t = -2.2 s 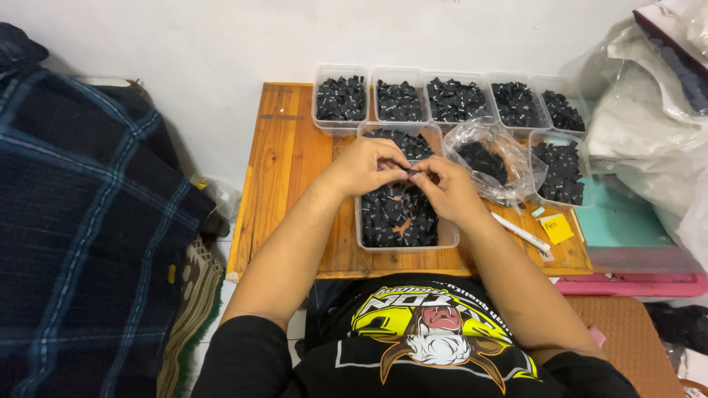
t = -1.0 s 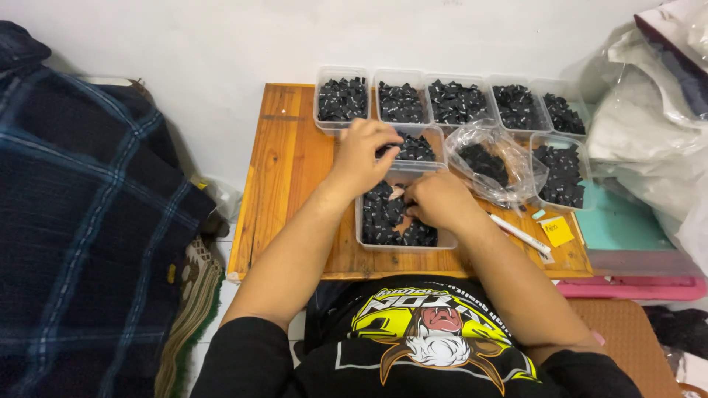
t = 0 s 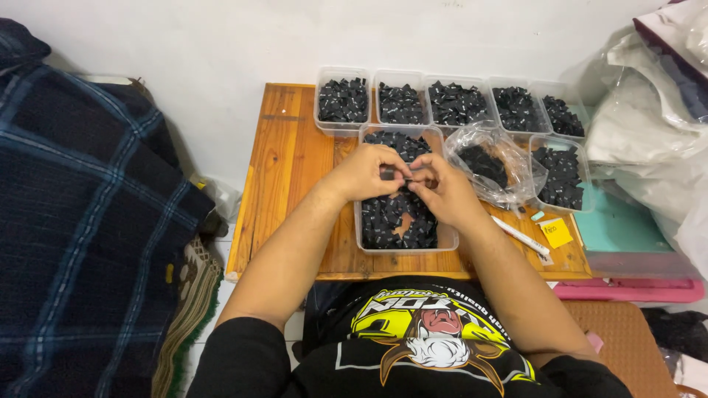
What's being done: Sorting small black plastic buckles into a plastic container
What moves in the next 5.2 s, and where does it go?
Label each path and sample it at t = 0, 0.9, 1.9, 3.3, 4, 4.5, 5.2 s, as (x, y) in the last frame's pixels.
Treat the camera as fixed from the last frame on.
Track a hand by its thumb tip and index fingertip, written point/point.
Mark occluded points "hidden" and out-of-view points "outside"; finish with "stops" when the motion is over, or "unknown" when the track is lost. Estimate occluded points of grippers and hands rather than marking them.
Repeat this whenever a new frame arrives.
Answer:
small black plastic buckle: (407, 180) (410, 174) (410, 184) (410, 179) (403, 171) (401, 166) (401, 162)
left hand: (405, 184)/(410, 178) (405, 168)/(408, 168) (406, 186)/(411, 182) (407, 184)/(409, 172) (402, 169)/(405, 166) (400, 169)/(403, 160) (399, 161)/(407, 158)
right hand: (408, 189)/(409, 167) (413, 182)/(421, 175) (409, 189)/(423, 181) (409, 188)/(412, 183) stops

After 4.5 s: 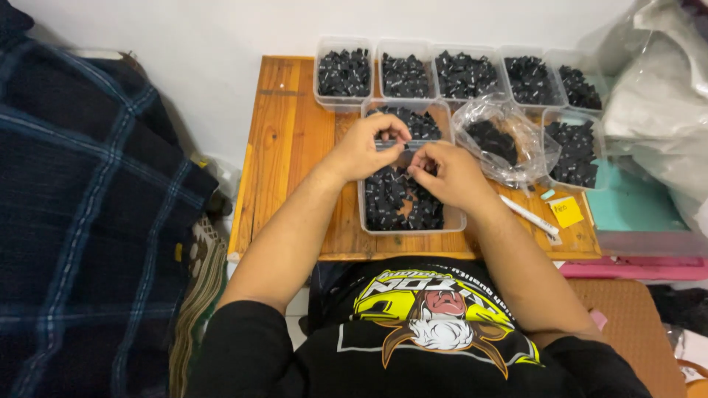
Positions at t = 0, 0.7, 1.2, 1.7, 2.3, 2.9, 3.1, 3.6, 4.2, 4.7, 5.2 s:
left hand: (404, 148)/(408, 138) (403, 139)/(411, 136) (404, 142)/(404, 136) (405, 149)/(409, 145) (408, 155)/(410, 148) (405, 146)/(408, 142) (407, 148)/(409, 143) (408, 148)/(409, 144) (392, 127)/(390, 124) (383, 124)/(380, 122) (384, 121)/(380, 119)
right hand: (411, 173)/(415, 166) (412, 171)/(411, 165) (415, 164)/(412, 158) (418, 158)/(419, 156) (415, 158)/(416, 141) (417, 156)/(418, 151) (418, 152)/(416, 149) (420, 151)/(417, 153) (400, 190)/(402, 167) (411, 196)/(414, 180) (408, 189)/(411, 180)

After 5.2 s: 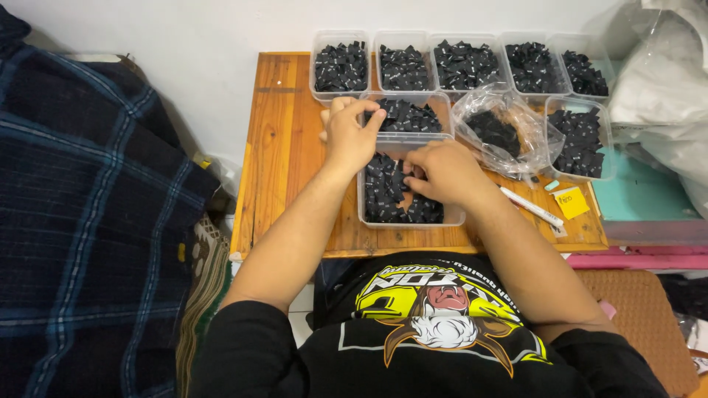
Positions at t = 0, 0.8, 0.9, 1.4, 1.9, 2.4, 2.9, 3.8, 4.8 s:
small black plastic buckle: hidden hidden hidden (414, 105) (402, 113) (405, 114) (402, 114) hidden hidden
left hand: (383, 115)/(379, 113) (371, 102)/(366, 102) (370, 101)/(366, 102) (383, 106)/(383, 107) (398, 116)/(395, 113) (399, 122)/(397, 118) (399, 120)/(395, 116) (395, 111)/(390, 109) (393, 114)/(391, 111)
right hand: (409, 183)/(412, 174) (404, 111)/(397, 126) (407, 112)/(402, 128) (420, 110)/(411, 106) (411, 115)/(407, 116) (412, 107)/(408, 112) (411, 113)/(405, 111) (402, 186)/(402, 169) (397, 197)/(397, 184)

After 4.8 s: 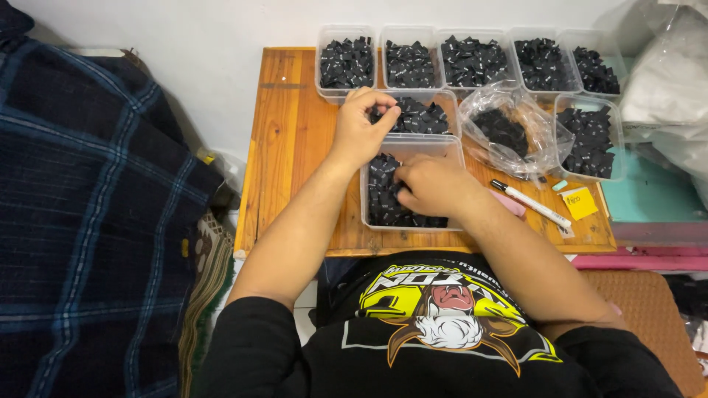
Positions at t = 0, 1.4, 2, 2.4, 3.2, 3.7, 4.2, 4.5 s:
left hand: (399, 110)/(397, 107) (395, 119)/(396, 100) (417, 156)/(418, 139) (413, 150)/(416, 129) (410, 144)/(412, 135) (413, 150)/(412, 139) (411, 140)/(415, 125) (410, 141)/(413, 122)
right hand: (401, 194)/(402, 181) (405, 194)/(408, 189) (418, 144)/(418, 141) (420, 145)/(420, 139) (426, 137)/(422, 135) (416, 149)/(415, 138) (417, 149)/(419, 140) (421, 144)/(419, 141)

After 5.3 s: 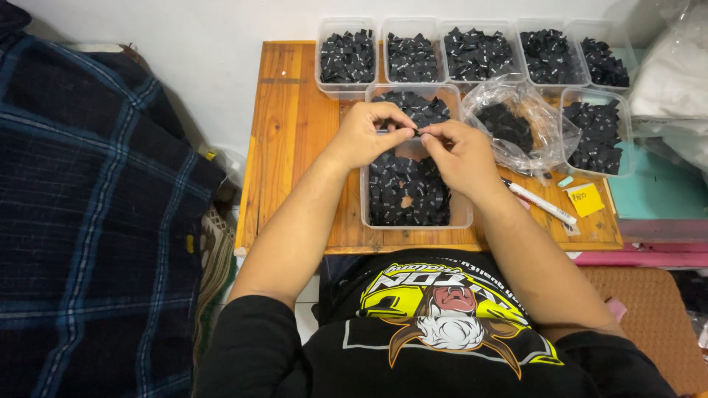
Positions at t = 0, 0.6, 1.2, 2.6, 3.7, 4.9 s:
left hand: (412, 135)/(415, 128) (414, 138)/(417, 131) (406, 119)/(404, 108) (418, 154)/(415, 134) (414, 137)/(417, 126) (414, 145)/(413, 132)
right hand: (424, 136)/(420, 130) (421, 144)/(424, 138) (414, 150)/(425, 136) (421, 146)/(425, 131) (421, 143)/(423, 113) (422, 148)/(422, 135)

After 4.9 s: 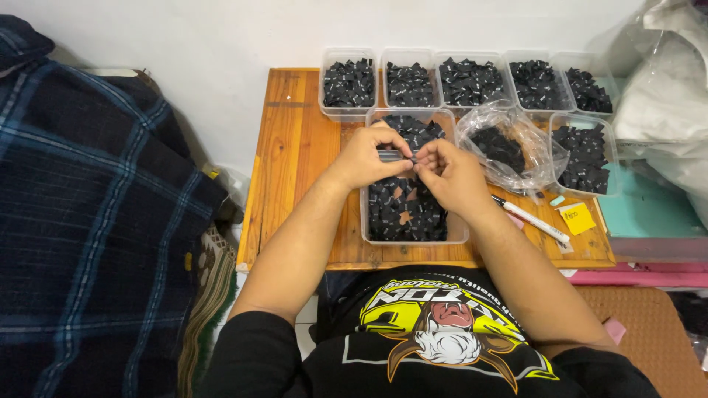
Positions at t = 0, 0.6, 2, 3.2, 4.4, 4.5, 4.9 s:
left hand: (412, 165)/(410, 153) (411, 159)/(411, 147) (402, 145)/(403, 137) (394, 140)/(396, 133) (405, 143)/(410, 140) (408, 154)/(410, 147) (416, 164)/(412, 158)
right hand: (419, 168)/(419, 156) (416, 172)/(417, 160) (413, 173)/(415, 163) (403, 203)/(406, 197) (405, 189)/(402, 181) (412, 178)/(415, 164) (419, 168)/(426, 154)

